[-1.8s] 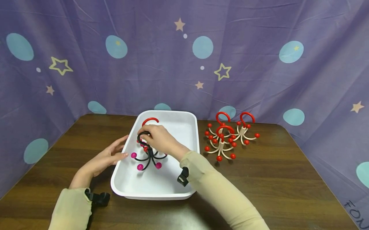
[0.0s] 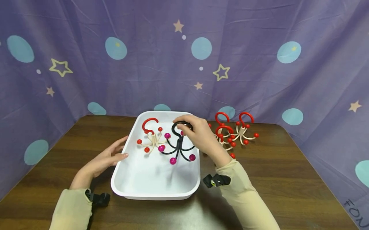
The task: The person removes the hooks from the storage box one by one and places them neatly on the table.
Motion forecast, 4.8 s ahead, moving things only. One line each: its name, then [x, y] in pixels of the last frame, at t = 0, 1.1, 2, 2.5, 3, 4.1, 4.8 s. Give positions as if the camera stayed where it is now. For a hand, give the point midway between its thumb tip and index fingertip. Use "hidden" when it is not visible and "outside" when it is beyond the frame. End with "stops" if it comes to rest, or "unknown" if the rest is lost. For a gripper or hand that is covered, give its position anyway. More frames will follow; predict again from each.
black multi-prong hook with pink ball tips: [179, 143] [211, 145] [236, 147] [246, 147] stops
right hand: [170, 124] [208, 124] [233, 127] [244, 127] [248, 128] [247, 130] [247, 125]

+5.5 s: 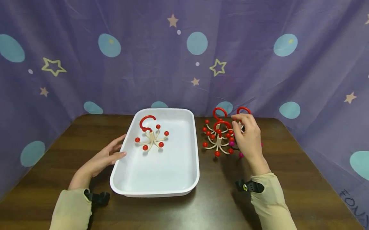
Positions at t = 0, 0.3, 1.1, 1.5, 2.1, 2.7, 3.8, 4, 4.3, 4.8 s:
cream multi-prong hook with red top and red ball tips: [151, 135] [151, 135] [151, 135] [151, 135] [151, 135] [151, 134] [152, 135] [152, 134] [154, 132] [159, 128]
right hand: [229, 120] [212, 118] [158, 108] [145, 114] [137, 120] [136, 124] [139, 122] [139, 121] [140, 117] [147, 111]

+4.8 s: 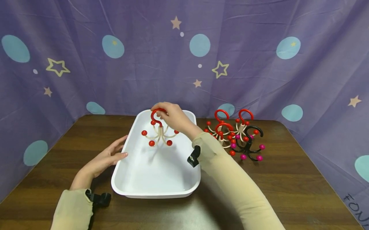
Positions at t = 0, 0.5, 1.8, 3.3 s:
cream multi-prong hook with red top and red ball tips: [160, 129] [172, 128] [210, 139] [221, 160]
right hand: [149, 112] [162, 110] [202, 118] [213, 144]

